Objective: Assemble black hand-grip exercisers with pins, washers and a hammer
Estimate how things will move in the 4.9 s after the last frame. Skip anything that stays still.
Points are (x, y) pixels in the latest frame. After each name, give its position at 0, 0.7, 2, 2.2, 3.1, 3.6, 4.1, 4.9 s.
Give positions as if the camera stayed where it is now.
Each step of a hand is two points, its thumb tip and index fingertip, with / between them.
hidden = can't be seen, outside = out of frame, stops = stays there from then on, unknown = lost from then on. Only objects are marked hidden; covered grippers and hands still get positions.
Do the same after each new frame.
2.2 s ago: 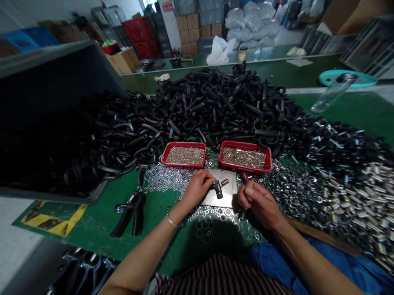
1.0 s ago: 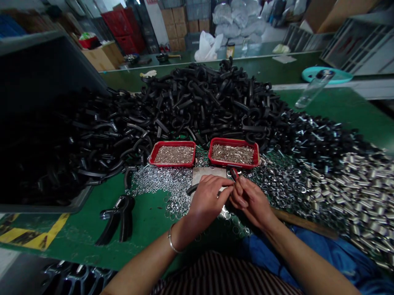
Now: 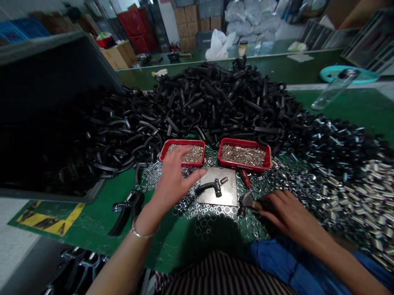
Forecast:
wooden-handled claw hammer: (292, 221) (261, 204) (268, 207) stops
black grip handle with spring: (211, 186) (213, 188) (233, 197) (235, 200) (232, 204) (234, 205) (233, 201) (218, 194)
black hooked grip handle: hidden hidden hidden (209, 133) (208, 192) (219, 185) (221, 183) (215, 177)
left hand: (207, 178)/(200, 156) (220, 195)/(213, 184) (214, 139)/(208, 129) (212, 130)/(209, 126) (216, 184)/(217, 185) (226, 183)/(227, 190) (227, 185)/(224, 184) (226, 184)/(213, 181)
right hand: (259, 208)/(261, 202) (237, 190)/(239, 190) (234, 178)/(232, 183) (236, 178)/(233, 182) (232, 183)/(236, 187) (231, 186)/(234, 190) (233, 183)/(234, 188) (239, 150)/(239, 151)

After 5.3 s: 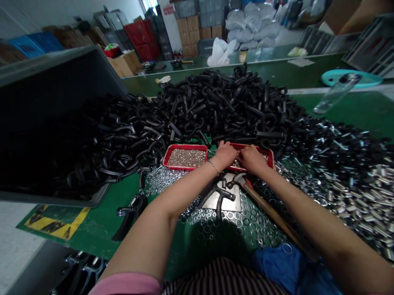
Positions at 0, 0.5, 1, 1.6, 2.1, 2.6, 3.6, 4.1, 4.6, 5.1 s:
wooden-handled claw hammer: (270, 210) (270, 210) (270, 210) (270, 210) (270, 210) (270, 210) (277, 206) (281, 215) (267, 211) (321, 214)
black hooked grip handle: (209, 191) (209, 191) (219, 180) (219, 181) (218, 181) (216, 181) (218, 181) (216, 181) (225, 185) (234, 190)
left hand: (234, 152)/(233, 155) (235, 152)/(234, 152) (217, 187)/(216, 187) (219, 187)/(218, 189) (220, 190)/(220, 190) (223, 203)/(222, 192) (220, 197)/(221, 183) (221, 196)/(212, 173) (222, 195)/(213, 172) (216, 187)/(215, 180)
right hand: (238, 156)/(239, 155) (240, 153)/(238, 152) (239, 154)/(237, 155) (232, 176)/(232, 177) (226, 175)/(228, 179) (224, 177)/(227, 177) (248, 192)/(248, 191) (255, 192)/(253, 197) (235, 194)/(238, 198) (289, 191)/(290, 190)

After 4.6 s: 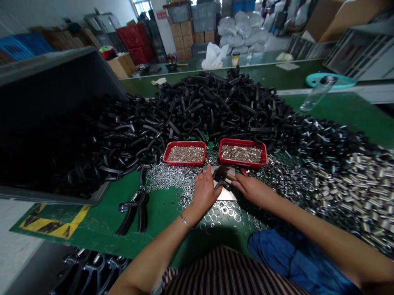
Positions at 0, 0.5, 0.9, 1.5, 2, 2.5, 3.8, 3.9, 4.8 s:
wooden-handled claw hammer: (262, 195) (307, 195) (295, 198) stops
red-handled awl: (244, 173) (244, 173) (243, 172) (222, 157) (217, 160) (214, 167) (217, 169) (215, 165) (230, 166)
black hooked grip handle: (223, 178) (232, 182) (231, 186) (226, 187) (225, 188) (218, 175) (224, 191) (225, 190) (226, 187)
left hand: (221, 187)/(212, 165) (215, 179)/(214, 173) (223, 184)/(222, 173) (219, 188)/(214, 178) stops
right hand: (233, 184)/(236, 187) (280, 178)/(282, 179) (243, 175)/(249, 175) (226, 164)/(227, 165) (224, 166)/(225, 167) (219, 175)/(221, 173) (217, 175)/(219, 172) (215, 170)/(216, 169) (227, 170)/(227, 169)

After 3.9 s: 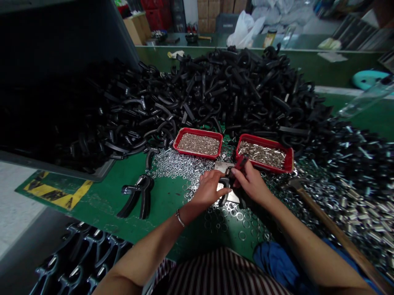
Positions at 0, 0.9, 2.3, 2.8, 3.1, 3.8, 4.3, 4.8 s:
red-handled awl: (239, 166) (255, 170) (262, 185) stops
left hand: (229, 190)/(226, 177) (229, 191)/(226, 176) (209, 150)/(210, 149) (192, 140)/(194, 141) (190, 144)/(191, 143) (233, 181)/(229, 180) (231, 184)/(231, 181) (210, 157)/(212, 158)
right hand: (233, 170)/(233, 168) (247, 173)/(246, 170) (247, 164)/(244, 164) (204, 145)/(204, 147) (204, 147)/(203, 147) (208, 140)/(206, 141) (251, 181)/(251, 184) (233, 182)/(233, 183)

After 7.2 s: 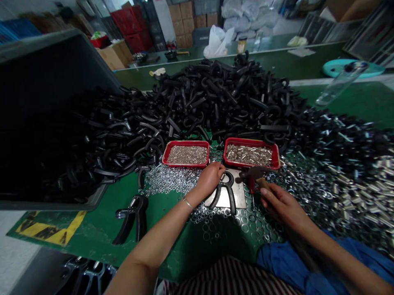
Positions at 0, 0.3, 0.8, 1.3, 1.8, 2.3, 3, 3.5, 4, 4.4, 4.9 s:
wooden-handled claw hammer: (281, 215) (287, 218) (284, 215) (273, 188) (267, 200) (295, 223) (301, 234) stops
black grip handle with spring: (218, 192) (218, 192) (216, 195) (218, 189) (215, 192) (108, 221) (116, 222) stops
black hooked grip handle: (231, 193) (231, 192) (230, 193) (230, 195) (230, 198) (126, 218) (126, 228) stops
left hand: (224, 169)/(225, 171) (225, 169)/(227, 172) (226, 176)/(227, 174) (224, 189)/(219, 182) (224, 195)/(215, 191) (115, 222)/(110, 222) (175, 209)/(180, 204) (186, 195)/(185, 193) (231, 177)/(229, 175) (231, 177)/(229, 175) (230, 182)/(229, 181)
right hand: (260, 190)/(263, 199) (261, 189)/(258, 193) (260, 189)/(252, 185) (242, 175)/(240, 173) (242, 189)/(241, 188) (282, 222)/(271, 209) (334, 176)/(328, 174) (330, 169)/(333, 168) (247, 180)/(239, 174) (238, 177)/(236, 177) (239, 178)/(235, 178)

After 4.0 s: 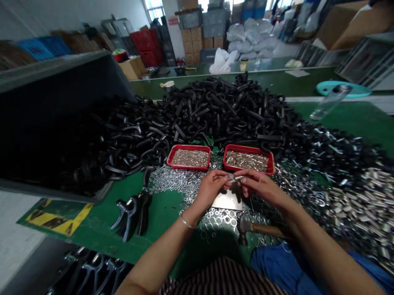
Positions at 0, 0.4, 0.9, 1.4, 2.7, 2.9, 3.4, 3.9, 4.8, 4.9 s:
black grip handle: (147, 175) (147, 175) (147, 175) (147, 175) (151, 172) (154, 172) (212, 175) (231, 189) (218, 181) (220, 182)
left hand: (228, 178)/(227, 176) (228, 178)/(226, 176) (227, 182)/(226, 181) (219, 172)/(219, 171) (150, 172)/(149, 176) (154, 175)/(153, 176) (216, 180)/(215, 169) (236, 195)/(235, 182) (221, 176)/(224, 178) (222, 177)/(225, 177)
right hand: (242, 180)/(235, 175) (234, 177)/(233, 178) (235, 178)/(232, 179) (238, 170)/(237, 179) (233, 173)/(232, 171) (233, 174)/(233, 171) (234, 173)/(234, 171) (233, 177)/(232, 175) (242, 185)/(241, 184) (236, 184)/(234, 181)

